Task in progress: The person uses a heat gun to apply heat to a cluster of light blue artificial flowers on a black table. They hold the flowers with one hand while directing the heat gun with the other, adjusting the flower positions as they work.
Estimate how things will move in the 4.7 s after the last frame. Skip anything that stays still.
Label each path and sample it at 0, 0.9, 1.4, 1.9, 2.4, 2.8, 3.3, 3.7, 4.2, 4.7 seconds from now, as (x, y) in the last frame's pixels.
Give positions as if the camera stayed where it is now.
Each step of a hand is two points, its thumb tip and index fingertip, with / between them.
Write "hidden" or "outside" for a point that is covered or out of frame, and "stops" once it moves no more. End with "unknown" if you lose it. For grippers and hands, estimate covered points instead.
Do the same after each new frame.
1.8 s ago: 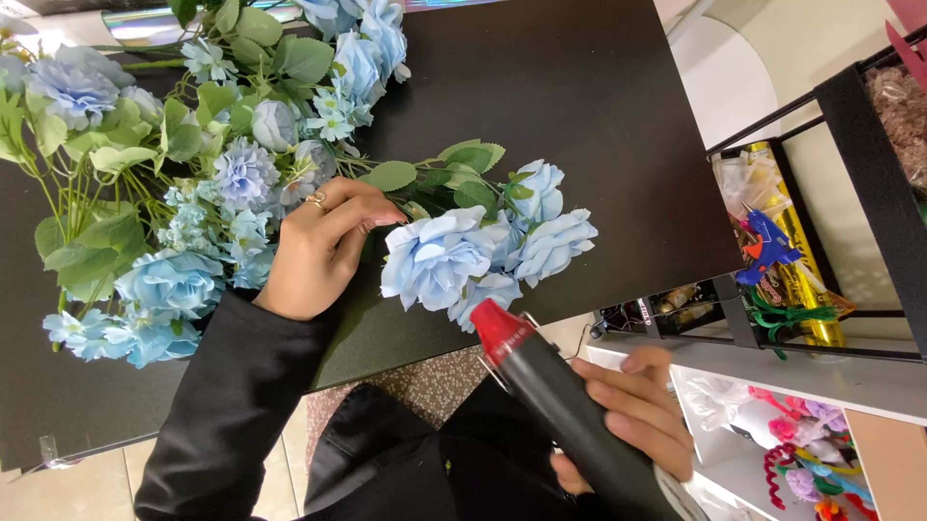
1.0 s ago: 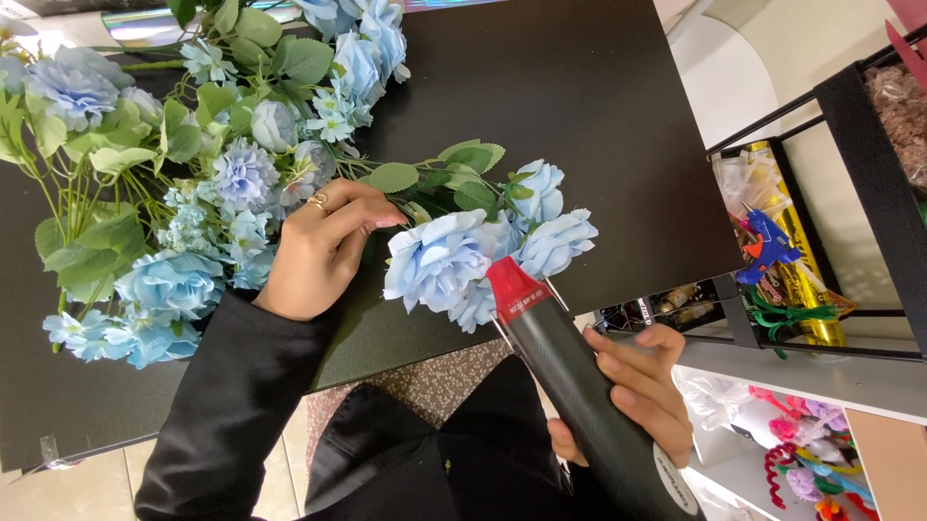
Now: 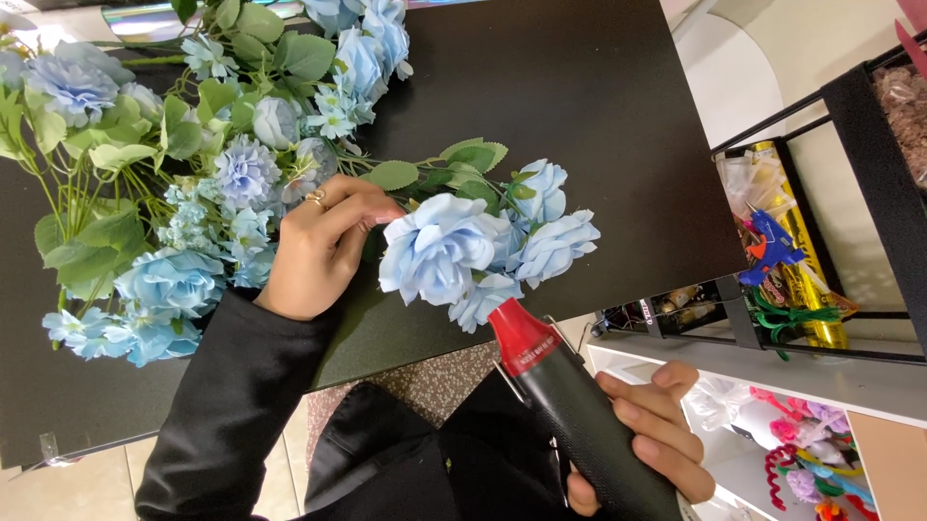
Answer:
black heat gun with red nozzle: (577, 423) (556, 437) (567, 423) (563, 418) (564, 416) (565, 414) (563, 412) (563, 413) (584, 411) (610, 432)
right hand: (589, 484)/(645, 447) (554, 501)/(614, 462) (563, 479)/(621, 444) (558, 481)/(622, 441) (558, 479)/(622, 441) (561, 477)/(623, 439) (557, 476)/(621, 438) (559, 477)/(622, 441) (570, 466)/(636, 429) (599, 471)/(635, 416)

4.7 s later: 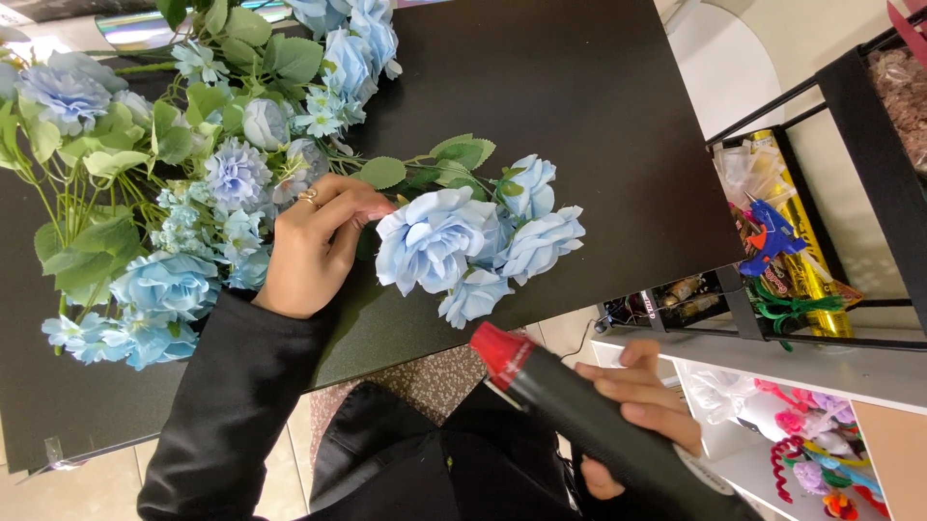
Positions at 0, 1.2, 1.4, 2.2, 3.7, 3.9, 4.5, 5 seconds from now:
black heat gun with red nozzle: (601, 426) (643, 416) (622, 433) (555, 430) (572, 422) (643, 417) (511, 438) (502, 410)
left hand: (353, 205)/(387, 209) (368, 281)/(374, 274) (382, 336)/(376, 320) (377, 286)/(379, 278) (358, 301)/(359, 288) (380, 349)/(365, 335) (367, 288)/(364, 284) (358, 278)/(361, 276)
right hand: (591, 465)/(626, 410) (650, 469)/(694, 424) (619, 484)/(658, 431) (541, 473)/(585, 417) (545, 462)/(596, 411) (624, 446)/(674, 409) (466, 470)/(510, 415) (451, 433)/(503, 389)

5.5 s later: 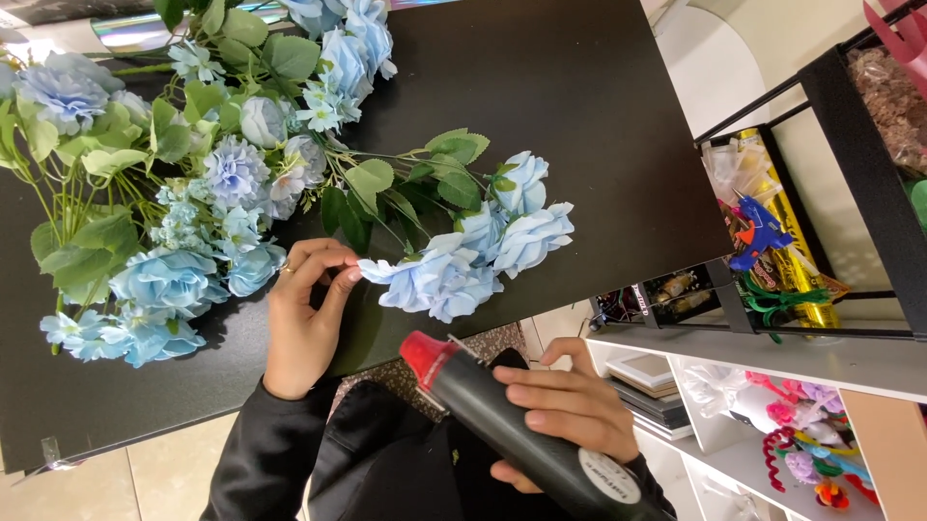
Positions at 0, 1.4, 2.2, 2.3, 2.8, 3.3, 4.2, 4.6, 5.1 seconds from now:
black heat gun with red nozzle: (521, 431) (548, 437) (560, 433) (561, 433) (542, 421) (548, 432) (654, 418) (687, 413) (616, 420)
left hand: (354, 268)/(358, 264) (376, 321)/(371, 311) (374, 311)/(374, 305) (365, 304)/(361, 299) (354, 269)/(353, 263) (352, 268)/(352, 261) (302, 326)/(331, 319) (374, 389)/(387, 367) (395, 212)/(389, 198)
right hand: (488, 474)/(525, 415) (517, 474)/(561, 420) (520, 463)/(562, 409) (522, 463)/(562, 408) (498, 462)/(558, 413) (508, 477)/(556, 411) (623, 431)/(670, 396) (677, 433)/(719, 397) (575, 428)/(618, 388)

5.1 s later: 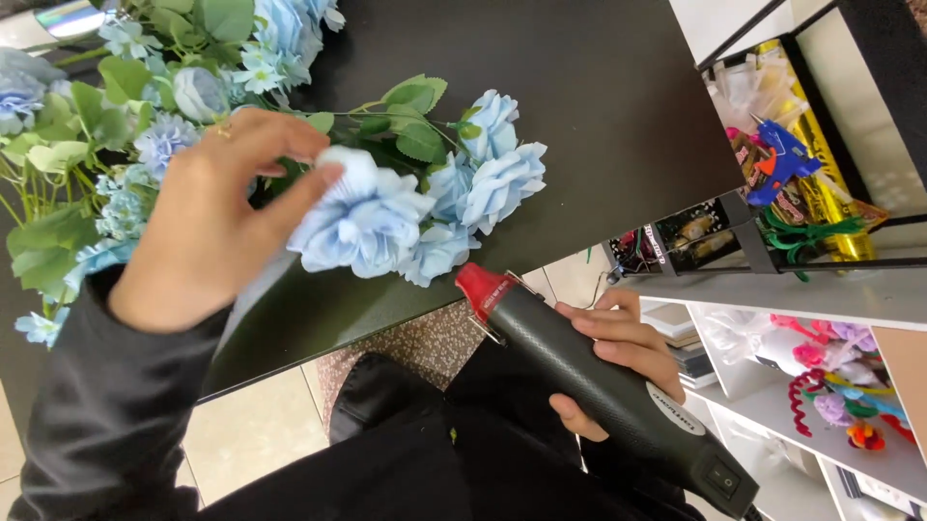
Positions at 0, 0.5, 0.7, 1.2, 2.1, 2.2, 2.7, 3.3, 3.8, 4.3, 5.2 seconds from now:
black heat gun with red nozzle: (597, 384) (580, 373) (584, 366) (624, 372) (554, 396) (543, 392) (574, 361) (566, 364) (697, 343) (659, 349) (592, 371)
light blue artificial rose sprig: (417, 184) (420, 181) (421, 181) (416, 182) (396, 188) stops
left hand: (333, 178)/(328, 163) (338, 167)/(342, 167) (338, 162)/(346, 181) (342, 202)/(365, 196) (352, 304)/(348, 291) (351, 295)/(340, 283) (329, 255)/(326, 244) (318, 222)/(324, 218) (305, 312)/(304, 301) (344, 334)/(342, 321) (375, 254)/(362, 254)
right hand: (554, 394)/(597, 349) (538, 410)/(588, 343) (539, 397)/(604, 333) (609, 405)/(635, 330) (530, 426)/(554, 366) (516, 426)/(543, 364) (547, 384)/(576, 327) (538, 394)/(573, 331) (689, 352)/(727, 322) (641, 367)/(680, 320) (567, 390)/(598, 335)

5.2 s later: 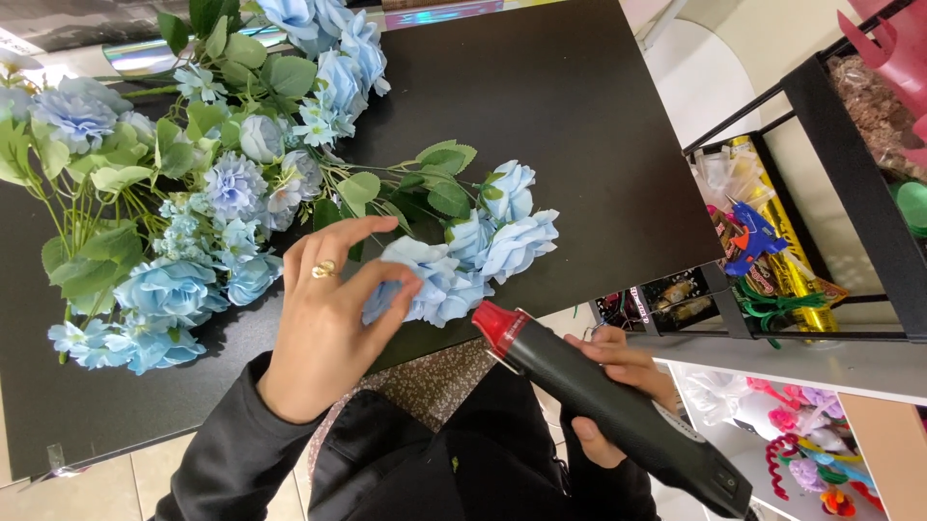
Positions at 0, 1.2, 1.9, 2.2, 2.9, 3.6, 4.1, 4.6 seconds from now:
black heat gun with red nozzle: (603, 405) (601, 412) (651, 413) (598, 416) (594, 417) (707, 397) (594, 428) (580, 420)
left hand: (418, 286)/(405, 285) (393, 299)/(396, 281) (413, 296)/(404, 293) (404, 267)/(401, 263) (391, 249)/(391, 245) (354, 337)/(355, 323) (366, 320)/(370, 312) (352, 294)/(355, 288)
right hand: (579, 423)/(609, 372) (580, 440)/(610, 384) (635, 428)/(668, 386) (566, 437)/(605, 389) (571, 444)/(599, 386) (714, 400)/(717, 374) (573, 448)/(591, 398) (558, 440)/(582, 390)

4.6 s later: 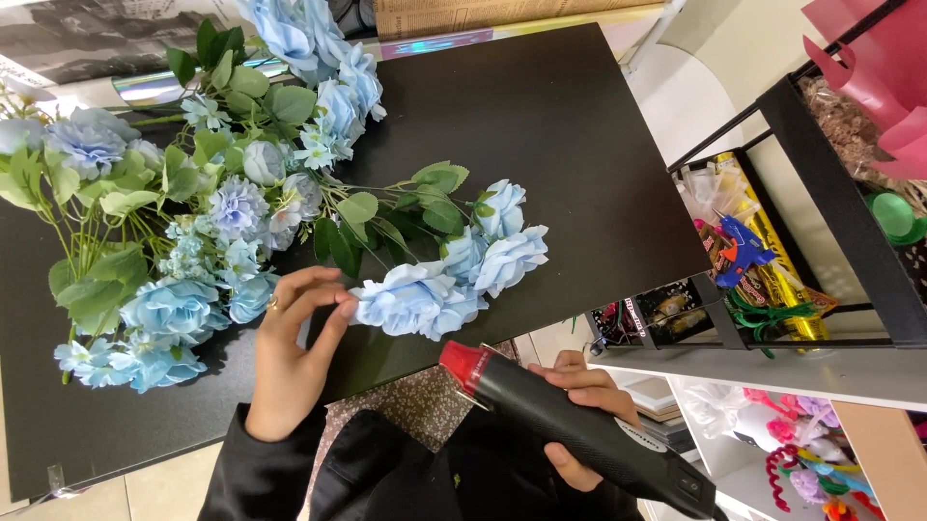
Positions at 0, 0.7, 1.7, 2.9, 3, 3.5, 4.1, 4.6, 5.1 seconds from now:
black heat gun with red nozzle: (572, 426) (616, 417) (591, 453) (591, 421) (594, 423) (644, 417) (538, 360) (536, 348) (566, 351)
light blue artificial rose sprig: (436, 249) (440, 248) (435, 246) (442, 239) (441, 238) (440, 227) (437, 220) (436, 223) (422, 219)
left hand: (350, 308)/(352, 302) (253, 339)/(287, 336) (406, 301)/(395, 298) (402, 237)/(407, 238) (397, 247)/(402, 247) (374, 218)/(378, 213) (362, 205)/(375, 176) (355, 208)/(366, 173) (349, 215)/(359, 213)
right hand: (551, 446)/(573, 395) (597, 439)/(645, 403) (585, 482)/(614, 442) (554, 453)/(607, 409) (569, 456)/(617, 407) (628, 439)/(670, 402) (488, 372)/(539, 336) (486, 356)/(528, 318) (528, 361)/(570, 325)

